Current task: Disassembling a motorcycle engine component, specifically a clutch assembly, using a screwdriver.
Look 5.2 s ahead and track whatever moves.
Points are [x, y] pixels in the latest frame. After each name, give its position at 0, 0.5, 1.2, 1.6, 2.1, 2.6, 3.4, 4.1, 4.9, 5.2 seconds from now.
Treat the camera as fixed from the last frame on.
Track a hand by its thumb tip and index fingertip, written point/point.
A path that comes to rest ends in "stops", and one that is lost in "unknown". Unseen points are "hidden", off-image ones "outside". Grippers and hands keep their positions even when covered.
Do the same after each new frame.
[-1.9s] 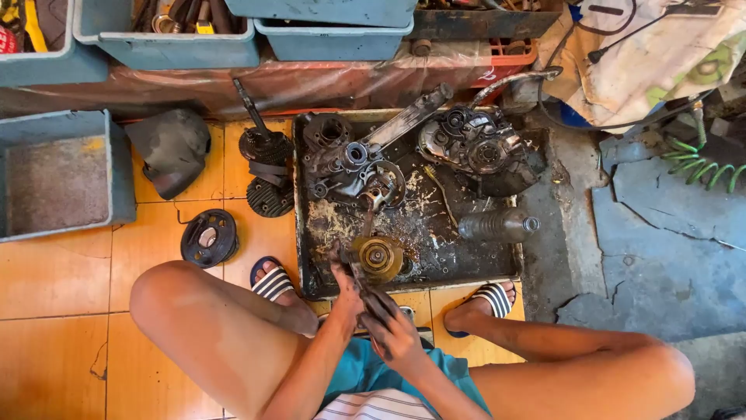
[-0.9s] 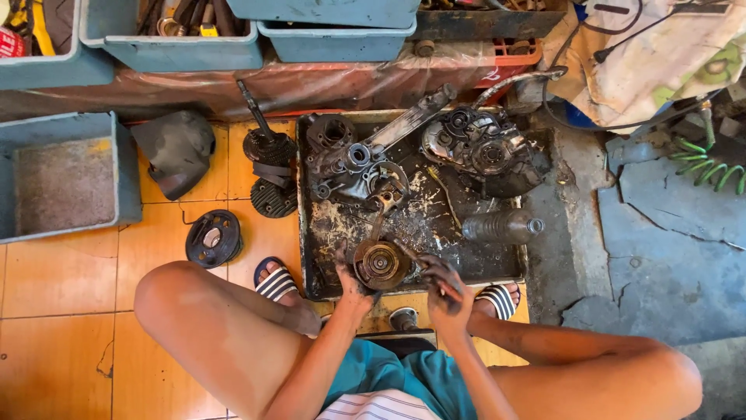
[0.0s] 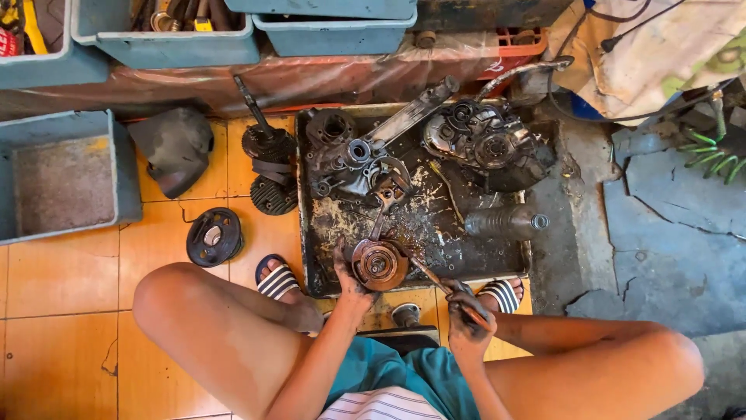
crankshaft with connecting rod and piston: [379, 260] [375, 254] [373, 252] [369, 251] [373, 252] [372, 252] [370, 250] [374, 247] [376, 249] [370, 248]
greasy cleaning brush with orange handle: [444, 288] [436, 301] [437, 288] [440, 303] [422, 296] [432, 284] [419, 302] [394, 317] [373, 302] [411, 307]
left hand: [341, 241]/[379, 235] [342, 238]/[373, 232] [340, 237]/[369, 231] [339, 237]/[367, 231] [341, 238]/[368, 233] [342, 236]/[367, 232] [343, 233]/[366, 231] [344, 232]/[364, 229] [339, 244]/[371, 240] [343, 236]/[375, 234]
right hand: [470, 304]/[454, 298] [444, 318]/[448, 322] [441, 303]/[443, 304] [445, 320]/[445, 318] [437, 325]/[427, 318] [444, 301]/[437, 293] [424, 322]/[419, 318] [395, 357]/[394, 345] [378, 336]/[370, 319] [431, 333]/[422, 329]

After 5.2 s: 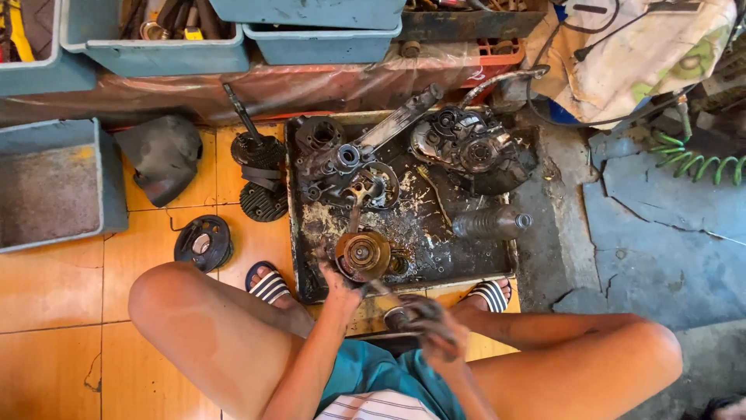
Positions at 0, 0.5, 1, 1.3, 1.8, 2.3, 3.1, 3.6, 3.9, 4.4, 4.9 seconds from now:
crankshaft with connecting rod and piston: [361, 251] [357, 252] [359, 260] [369, 264] [378, 279] [393, 282] [384, 287] [339, 285] [238, 284] [156, 219] [82, 191]
greasy cleaning brush with orange handle: [403, 306] [414, 271] [405, 267] hidden hidden hidden hidden hidden hidden hidden hidden
left hand: [335, 239]/[366, 237] [338, 237]/[370, 240] [339, 243]/[371, 246] [345, 248]/[377, 250] [347, 257]/[379, 257] [348, 266]/[372, 262] [347, 262]/[376, 262] [336, 305]/[324, 270] [264, 323]/[252, 249] [191, 274]/[177, 208] [144, 223]/[91, 192]
right hand: [423, 330]/[415, 327] [410, 271]/[413, 273] [401, 277]/[412, 261] [403, 231]/[402, 238] [383, 252]/[381, 249] [398, 249]/[393, 258] [400, 258]/[405, 252] [385, 250]/[396, 239] [325, 233]/[335, 228] [249, 192]/[246, 183] [159, 187]/[167, 168]

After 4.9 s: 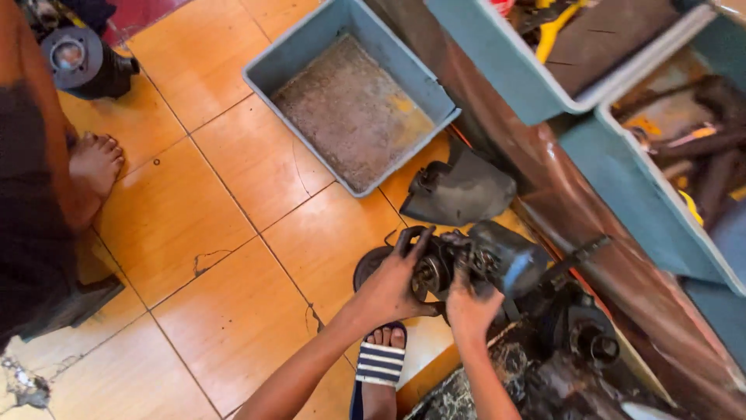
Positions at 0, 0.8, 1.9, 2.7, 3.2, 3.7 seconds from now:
crankshaft with connecting rod and piston: [457, 264] [365, 136] [373, 148] [390, 158] stops
left hand: [437, 316]/[431, 227] [354, 157]/[352, 134] [380, 158]/[373, 120] [413, 154]/[394, 129] [391, 143]/[372, 125] [555, 359]/[523, 302]
right hand: [461, 265]/[480, 248] [359, 148]/[369, 138] [381, 182]/[382, 170] [467, 410]/[467, 396] outside outside

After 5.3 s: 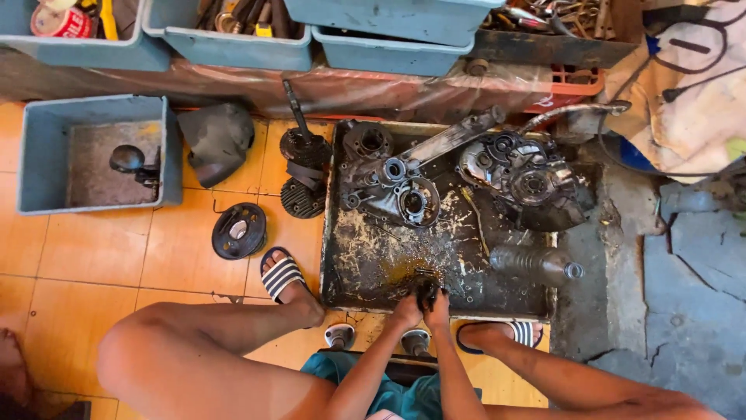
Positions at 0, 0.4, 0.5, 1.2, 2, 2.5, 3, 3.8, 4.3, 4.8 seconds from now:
greasy cleaning brush with orange handle: [427, 293] [411, 281] [407, 279] [413, 279] [368, 265] [392, 267] stops
round finned cylinder head: [303, 197] [303, 197] [303, 197] [303, 197] [303, 197] [305, 195] [300, 197] [296, 204] [302, 210] [309, 219]
pair of curved brake shoes: [305, 175] [305, 175] [305, 175] [305, 175] [305, 175] [305, 175] [305, 175] [306, 183] [311, 192] [301, 185]
left hand: [422, 309]/[423, 310] [410, 298]/[405, 294] [405, 294]/[400, 290] [392, 279]/[389, 278] [308, 231]/[304, 231] [302, 198]/[285, 199] [307, 193]/[286, 194] [312, 208]/[291, 188] [315, 218]/[296, 197] [319, 223]/[300, 204]
right hand: [464, 331]/[466, 329] [434, 307]/[435, 293] [420, 299]/[422, 284] [417, 282]/[420, 271] [346, 270]/[343, 269] [307, 222]/[319, 211] [307, 219]/[317, 207] [314, 223]/[319, 218] [317, 217]/[331, 203] [308, 203]/[321, 190]

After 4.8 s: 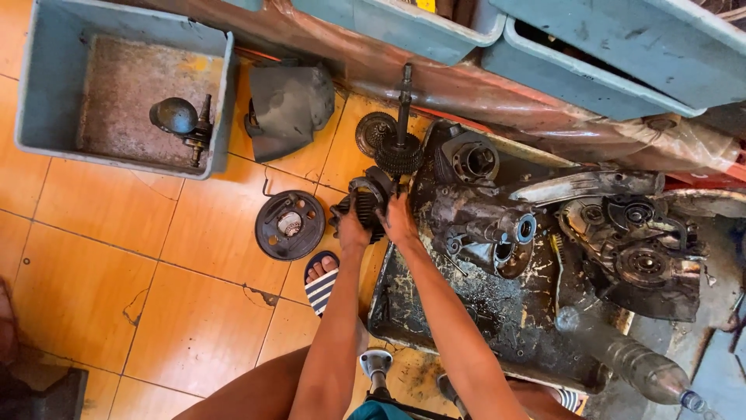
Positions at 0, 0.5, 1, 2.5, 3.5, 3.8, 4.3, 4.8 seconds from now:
round finned cylinder head: [359, 216] [362, 228] [362, 230] [358, 229] [384, 262] [452, 319] [509, 354] [529, 352]
left hand: [371, 225]/[354, 197] [373, 233]/[353, 210] [373, 236]/[350, 210] [336, 239]/[330, 248] [349, 274]/[363, 306] [443, 374]/[457, 395] [514, 366]/[498, 325] [515, 348]/[486, 314]
right hand: [375, 212]/[391, 197] [380, 209]/[386, 194] [380, 206]/[381, 192] [370, 245]/[351, 228] [380, 288]/[416, 242] [411, 359]/[462, 291] [556, 367]/[535, 325] [595, 391]/[559, 364]

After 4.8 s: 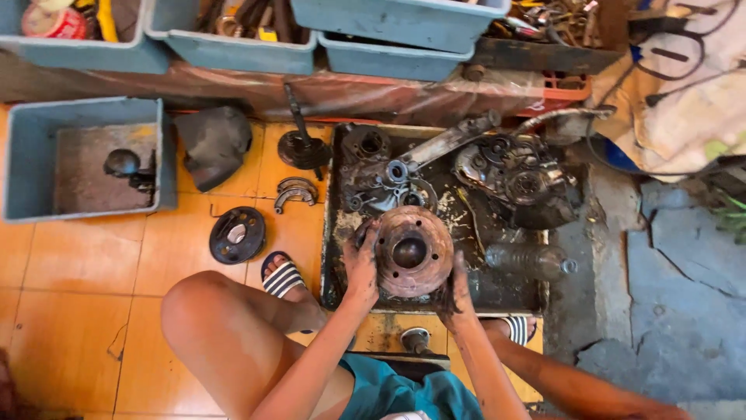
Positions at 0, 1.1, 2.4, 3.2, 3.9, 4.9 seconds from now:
greasy cleaning brush with orange handle: [414, 280] [414, 280] [444, 279] [456, 290] [444, 287] [449, 280]
round finned cylinder head: [410, 251] [383, 243] [372, 254] [424, 272] stops
left hand: [368, 229]/[361, 225] [372, 226]/[410, 231] [294, 261]/[330, 259] [381, 248]/[413, 247] [383, 254]/[414, 254] [387, 256]/[417, 254]
right hand: [452, 256]/[430, 251] [422, 295]/[427, 268] [436, 270]/[438, 274] [469, 314]/[462, 300] [467, 316]/[460, 309] [472, 307]/[462, 304]

